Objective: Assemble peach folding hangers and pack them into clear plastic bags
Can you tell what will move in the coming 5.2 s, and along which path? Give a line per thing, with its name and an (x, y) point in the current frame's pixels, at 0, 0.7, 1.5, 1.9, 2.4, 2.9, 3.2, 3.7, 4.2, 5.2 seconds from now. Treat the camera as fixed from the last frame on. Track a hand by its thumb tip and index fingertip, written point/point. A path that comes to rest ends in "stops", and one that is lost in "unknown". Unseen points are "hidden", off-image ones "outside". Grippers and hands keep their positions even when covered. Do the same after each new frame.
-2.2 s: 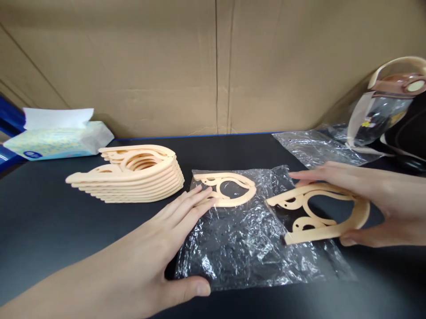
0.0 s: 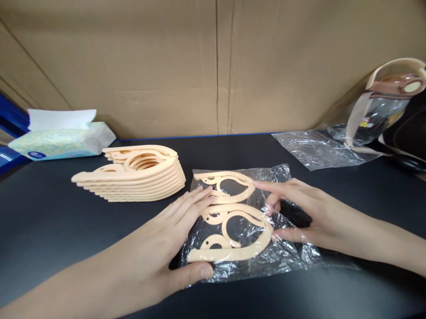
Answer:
peach folding hanger: (133, 163) (133, 163) (133, 163) (133, 163) (134, 164) (154, 183) (217, 247) (243, 239) (249, 218) (286, 209)
left hand: (206, 268)/(217, 198) (198, 253)/(210, 188) (195, 239)/(212, 182) (151, 177)/(146, 118) (151, 181)/(145, 130) (183, 205)/(171, 144) (229, 266)/(221, 198) (232, 264)/(227, 199) (215, 236)/(213, 187) (229, 249)/(221, 186)
right hand: (271, 230)/(248, 184) (268, 229)/(246, 192) (286, 181)/(272, 160) (289, 179)/(275, 161) (289, 181)/(276, 163) (287, 194)/(273, 177) (279, 297)/(275, 262) (273, 245)/(285, 248) (278, 220)/(282, 223) (288, 223)/(276, 173)

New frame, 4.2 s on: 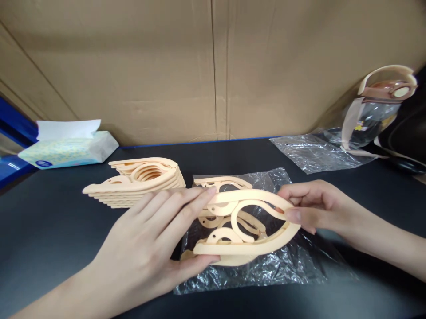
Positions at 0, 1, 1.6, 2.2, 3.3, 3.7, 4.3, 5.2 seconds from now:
clear plastic bag: (253, 232) (253, 232) (253, 234) (269, 239) (277, 244) stops
peach folding hanger: (230, 234) (230, 234) (230, 234) (248, 253) (271, 266) stops
peach folding hanger: (246, 222) (281, 213) (307, 193) (257, 198) (242, 220) stops
peach folding hanger: (223, 186) (223, 186) (223, 186) (229, 199) hidden hidden hidden hidden
left hand: (214, 240)/(212, 192) (227, 253)/(219, 191) (192, 217)/(213, 208) (202, 229)/(229, 225) (201, 220)/(216, 212) (205, 217)/(215, 209) (201, 217)/(216, 215) (206, 224)/(219, 213)
right hand: (273, 223)/(279, 227) (284, 226)/(270, 178) (308, 209)/(288, 167) (277, 216)/(261, 162) (273, 216)/(254, 163) (272, 216)/(254, 168) (271, 208)/(253, 179) (268, 218)/(251, 182)

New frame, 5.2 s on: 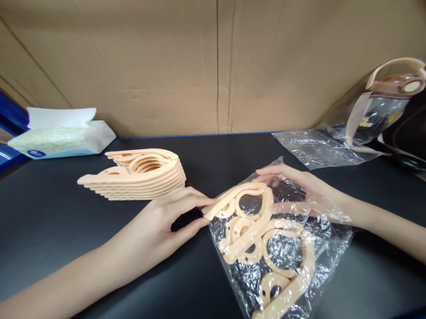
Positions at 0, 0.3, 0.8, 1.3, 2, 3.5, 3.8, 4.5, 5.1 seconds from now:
clear plastic bag: (280, 237) (280, 238) (279, 237) (276, 236) (270, 230) (264, 218) stops
peach folding hanger: (275, 259) (275, 260) (274, 260) (267, 261) (253, 249) (240, 232) stops
peach folding hanger: (241, 214) (241, 214) (241, 213) (239, 210) (238, 197) (234, 182) stops
peach folding hanger: (133, 167) (133, 167) (133, 167) (133, 167) (133, 167) (133, 167) (135, 166) (160, 162) (244, 234)
left hand: (208, 218)/(221, 207) (208, 214)/(221, 207) (204, 210)/(218, 202) (194, 210)/(216, 202) (210, 221)/(220, 195) (136, 188)/(153, 128) (123, 179)/(138, 145) (167, 187)/(155, 137) (238, 257)/(236, 200)
right hand: (271, 213)/(254, 175) (267, 211)/(253, 177) (267, 211)/(252, 178) (266, 210)/(253, 180) (265, 203)/(251, 173) (293, 156)/(286, 143) (291, 161)/(283, 150) (293, 162)/(286, 154) (270, 229)/(303, 239)

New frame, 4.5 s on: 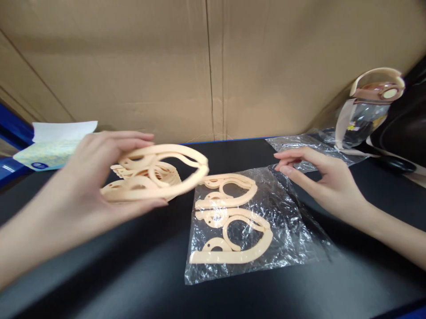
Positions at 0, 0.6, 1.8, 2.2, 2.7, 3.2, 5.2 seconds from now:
clear plastic bag: (256, 226) (256, 226) (256, 226) (256, 226) (256, 226) (256, 226) (247, 223)
peach folding hanger: (156, 172) (236, 238) (243, 236) (243, 232) (237, 230) (235, 227) (267, 222)
left hand: (163, 195)/(152, 149) (229, 260)/(227, 205) (225, 266)/(222, 194) (223, 254)/(217, 194) (217, 248)/(212, 202) (217, 239)/(213, 201) (187, 241)/(223, 209)
right hand: (281, 168)/(275, 160) (259, 232)/(291, 240) (270, 243)/(295, 240) (271, 239)/(295, 239) (268, 235)/(265, 215) (254, 241)/(241, 208) (288, 246)/(266, 202)

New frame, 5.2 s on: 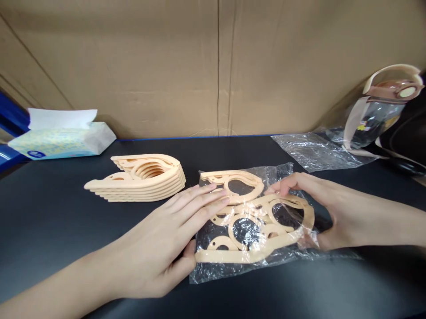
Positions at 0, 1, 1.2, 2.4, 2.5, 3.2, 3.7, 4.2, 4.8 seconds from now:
clear plastic bag: (256, 222) (256, 222) (256, 222) (252, 221) (252, 221) (250, 221) (248, 220) (245, 217) (245, 216)
peach folding hanger: (274, 222) (248, 229) (246, 229) (235, 231) (236, 231) (234, 231) (232, 231) (229, 227) (230, 228)
left hand: (191, 238)/(231, 206) (193, 237)/(230, 205) (192, 237)/(228, 202) (189, 222)/(222, 195) (186, 221)/(221, 195) (184, 221)/(222, 195) (184, 224)/(223, 197) (176, 246)/(227, 207) (179, 247)/(228, 208)
right hand: (296, 247)/(273, 201) (285, 249)/(270, 197) (285, 244)/(270, 196) (272, 242)/(267, 197) (271, 243)/(266, 196) (268, 239)/(266, 196) (269, 233)/(265, 195) (269, 222)/(258, 189) (270, 227)/(256, 191)

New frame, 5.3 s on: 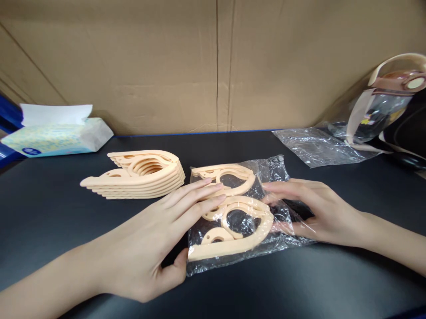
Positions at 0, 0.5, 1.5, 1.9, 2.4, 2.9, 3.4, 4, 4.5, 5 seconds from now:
peach folding hanger: (230, 226) (230, 227) (230, 229) (230, 229) (230, 229) (231, 228) (228, 223) (230, 216) (229, 223) (229, 224)
left hand: (181, 244)/(226, 202) (177, 243)/(228, 207) (170, 195)/(179, 143) (179, 204)/(200, 188) (183, 251)/(160, 259) (186, 243)/(163, 271) (181, 238)/(156, 261) (188, 235)/(159, 255) (180, 253)/(158, 272) (186, 250)/(154, 270)
right hand: (270, 222)/(256, 189) (272, 222)/(257, 189) (280, 197)/(293, 192) (270, 209)/(266, 206) (270, 233)/(262, 214) (267, 237)/(263, 218) (268, 231)/(285, 232) stops

